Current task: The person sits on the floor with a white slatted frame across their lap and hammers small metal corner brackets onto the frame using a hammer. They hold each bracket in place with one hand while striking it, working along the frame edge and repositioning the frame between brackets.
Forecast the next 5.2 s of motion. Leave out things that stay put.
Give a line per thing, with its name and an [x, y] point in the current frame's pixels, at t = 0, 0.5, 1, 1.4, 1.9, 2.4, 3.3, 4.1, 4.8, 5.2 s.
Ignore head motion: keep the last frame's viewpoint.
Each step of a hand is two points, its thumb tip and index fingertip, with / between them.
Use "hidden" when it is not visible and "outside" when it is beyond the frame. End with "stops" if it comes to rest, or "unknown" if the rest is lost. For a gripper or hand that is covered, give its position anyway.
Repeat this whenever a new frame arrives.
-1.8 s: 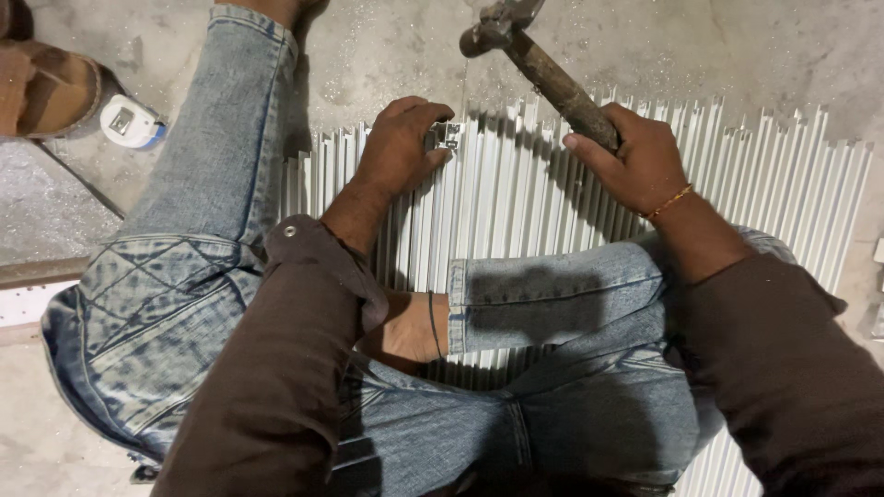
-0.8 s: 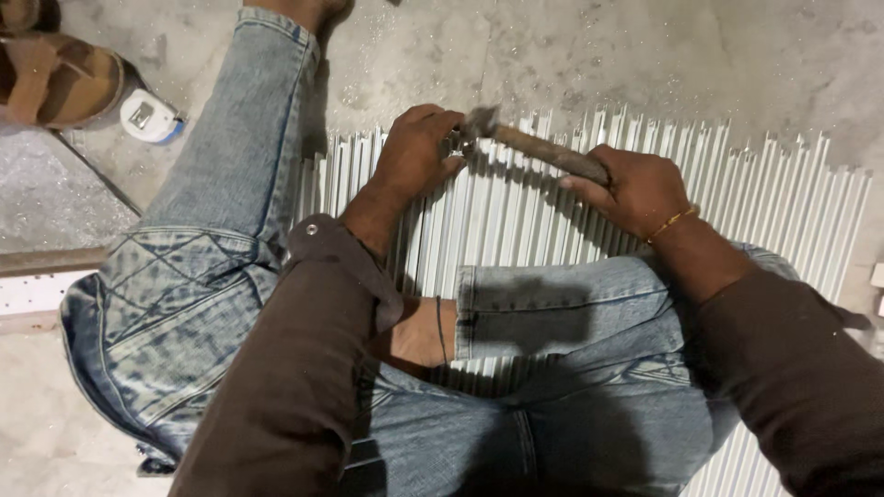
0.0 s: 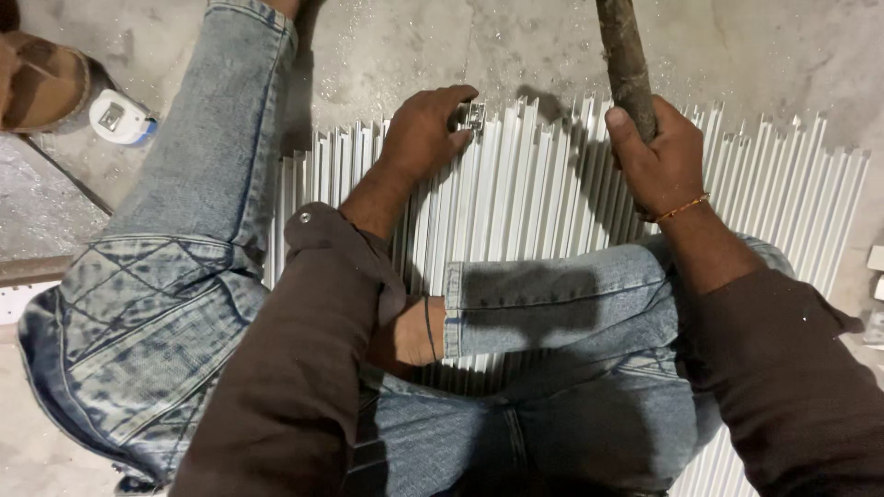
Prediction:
wooden-handled hammer: [623, 52] [613, 60] [557, 123] [594, 115] [600, 73] [587, 83] [601, 76] [566, 135] [622, 93] [651, 61]
small metal bracket: [471, 116] [471, 116] [470, 115] [472, 116] [472, 116] [474, 115] [488, 125] [484, 125] [489, 131] [508, 116]
left hand: [469, 137]/[472, 90] [468, 137]/[472, 92] [469, 137]/[475, 94] [470, 136]/[473, 92] [468, 138]/[472, 92] [474, 134]/[479, 91] [484, 149]/[490, 105] [486, 148]/[490, 105] [486, 144]/[493, 100] [502, 132]/[511, 84]
right hand: [611, 113]/[619, 129] [606, 121]/[623, 131] [586, 165]/[609, 151] [585, 162]/[606, 152] [610, 134]/[631, 133] [606, 138]/[629, 136] [612, 131]/[629, 132] [595, 175]/[620, 161] [623, 138]/[645, 129] [643, 116]/[656, 128]

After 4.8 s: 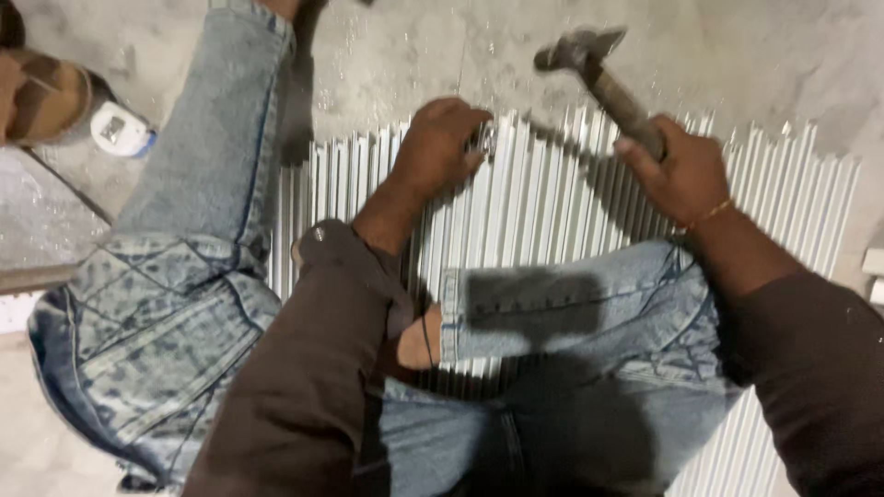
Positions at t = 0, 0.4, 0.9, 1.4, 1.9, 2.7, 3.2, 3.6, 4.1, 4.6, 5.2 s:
wooden-handled hammer: [615, 99] [642, 68] [630, 82] [616, 100] [597, 126] [627, 84] [638, 76] [625, 100] [648, 130] [653, 91] [643, 97]
small metal bracket: [485, 138] [504, 123] [499, 123] [501, 124] [500, 122] [525, 106] [516, 120] [517, 120] [519, 122] [522, 125] [535, 150]
left hand: [482, 151]/[488, 108] [498, 139]/[506, 92] [494, 145]/[500, 99] [498, 144]/[502, 98] [499, 146]/[504, 104] [516, 133]/[519, 83] [511, 143]/[517, 96] [513, 143]/[519, 97] [515, 144]/[518, 100] [513, 145]/[519, 102] [530, 174]/[539, 132]
right hand: [617, 144]/[638, 135] [636, 123]/[649, 134] [626, 131]/[642, 136] [618, 145]/[641, 149] [612, 161]/[633, 146] [627, 129]/[648, 128] [635, 122]/[653, 127] [632, 142]/[658, 140] [630, 162]/[636, 148] [652, 133]/[670, 130] [644, 136]/[665, 139]

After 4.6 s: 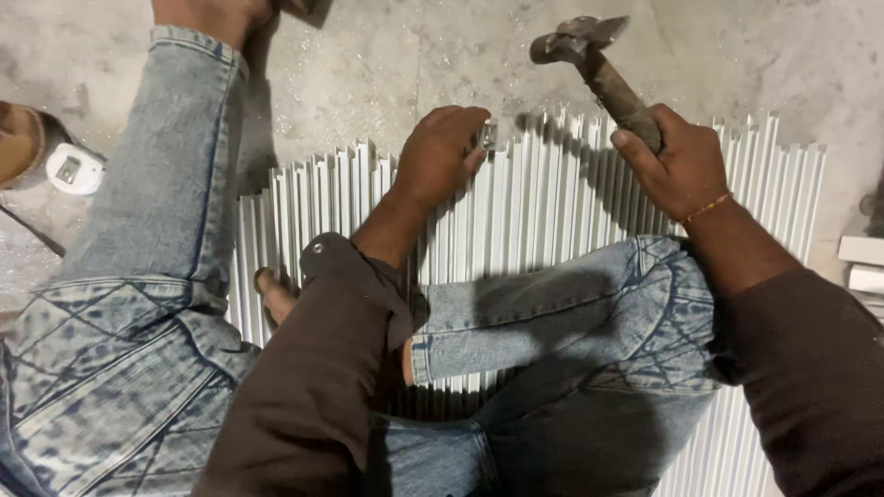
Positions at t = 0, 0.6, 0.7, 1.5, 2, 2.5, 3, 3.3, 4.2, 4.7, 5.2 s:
wooden-handled hammer: [613, 94] [604, 101] [605, 100] [597, 106] [589, 152] [623, 150] [629, 122] [643, 99] [627, 129] [602, 163] [648, 137]
small metal bracket: [488, 135] [503, 159] [502, 159] [501, 156] [503, 155] [503, 156] [500, 153] [520, 150] stops
left hand: [481, 155]/[483, 113] [499, 183]/[505, 142] [499, 183]/[503, 141] [496, 179]/[501, 134] [497, 179]/[502, 134] [499, 178]/[501, 134] [503, 169]/[502, 125] [516, 171]/[519, 125] stops
right hand: [615, 136]/[634, 131] [607, 140]/[630, 141] [607, 141]/[630, 140] [604, 144]/[626, 141] [613, 183]/[637, 172] [610, 182]/[635, 175] [627, 156]/[655, 148] [639, 141]/[662, 142] [631, 165]/[657, 157] [627, 193]/[648, 179] [641, 170]/[668, 170]

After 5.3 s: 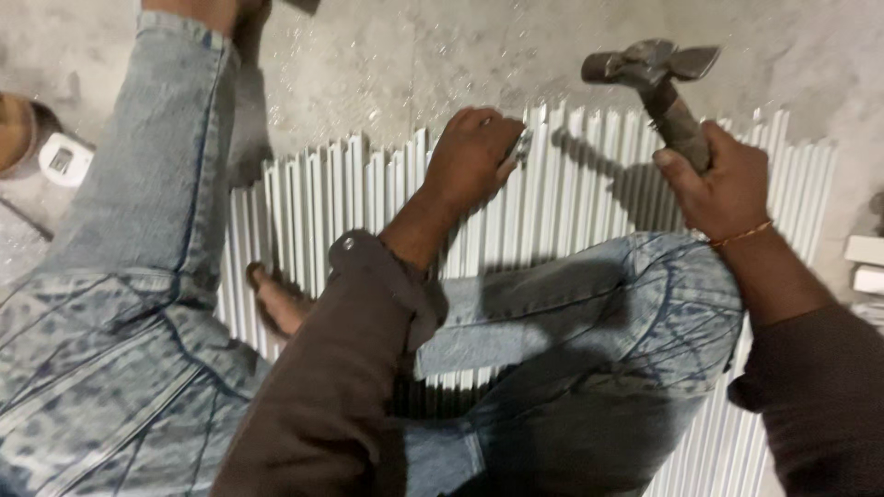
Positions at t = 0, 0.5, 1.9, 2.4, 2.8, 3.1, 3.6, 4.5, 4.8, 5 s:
wooden-handled hammer: [673, 116] [663, 112] [687, 131] [662, 117] [671, 115] [657, 118] [659, 134] [682, 162] [657, 198] [659, 193]
small metal bracket: [522, 144] [532, 115] [534, 115] [542, 124] [554, 113] stops
left hand: [514, 164]/[522, 127] [530, 137]/[531, 89] [530, 138]/[534, 92] [531, 132]/[540, 91] [547, 135]/[552, 88] [545, 138]/[549, 90] [545, 140]/[550, 94] [546, 131]/[549, 63] outside unknown
right hand: [656, 158]/[686, 163] [655, 153]/[679, 154] [645, 162]/[658, 143] [653, 151]/[681, 153] [656, 146]/[682, 150] [649, 150]/[673, 150] [643, 165]/[670, 167] [685, 205]/[707, 190] [707, 227]/[734, 203] [730, 234]/[744, 220]

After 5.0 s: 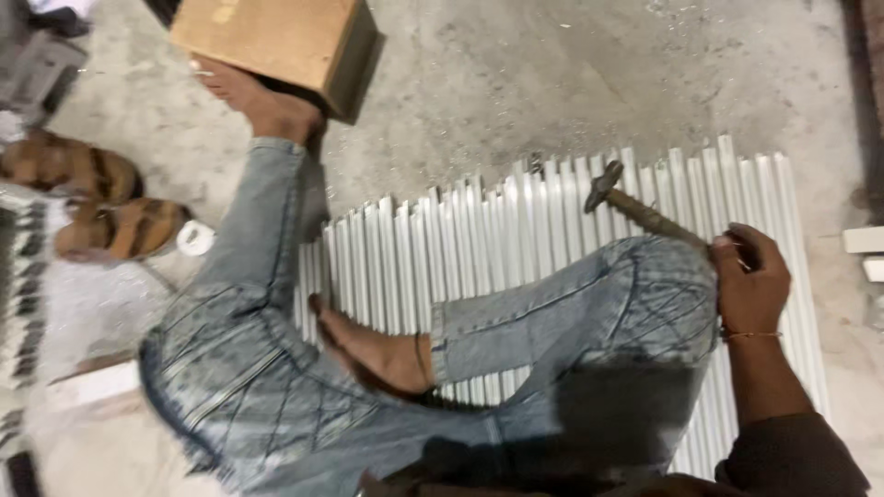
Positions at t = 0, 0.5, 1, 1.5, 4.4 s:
right hand: [722, 243]/[734, 231] [717, 289]/[714, 282] [661, 448]/[698, 420] outside/[682, 487] unknown

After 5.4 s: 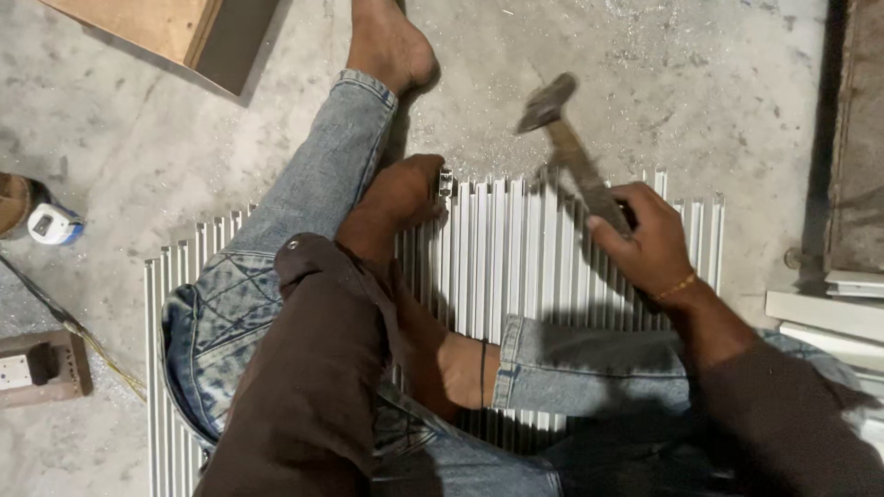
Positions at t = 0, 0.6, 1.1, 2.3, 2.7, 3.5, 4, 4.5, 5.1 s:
wooden-handled hammer: [580, 168] [606, 165] [603, 173] [553, 197] [531, 208] [561, 186] [570, 181] [569, 183] [565, 191]
small metal bracket: [443, 184] [450, 169] [460, 185] [466, 183] [463, 183] [465, 185] [465, 180] [482, 185] [485, 183]
left hand: [438, 207]/[441, 166] [448, 190]/[444, 156] [454, 205]/[455, 165] [462, 204]/[460, 167] [465, 204]/[462, 166] [465, 200]/[464, 165] [462, 199]/[456, 162] [478, 203]/[478, 164] [478, 203]/[477, 165]
right hand: [596, 222]/[609, 205] [607, 216]/[614, 208] [605, 218]/[614, 211] [570, 237]/[583, 219] [556, 251]/[570, 227] [578, 236]/[596, 215] stops

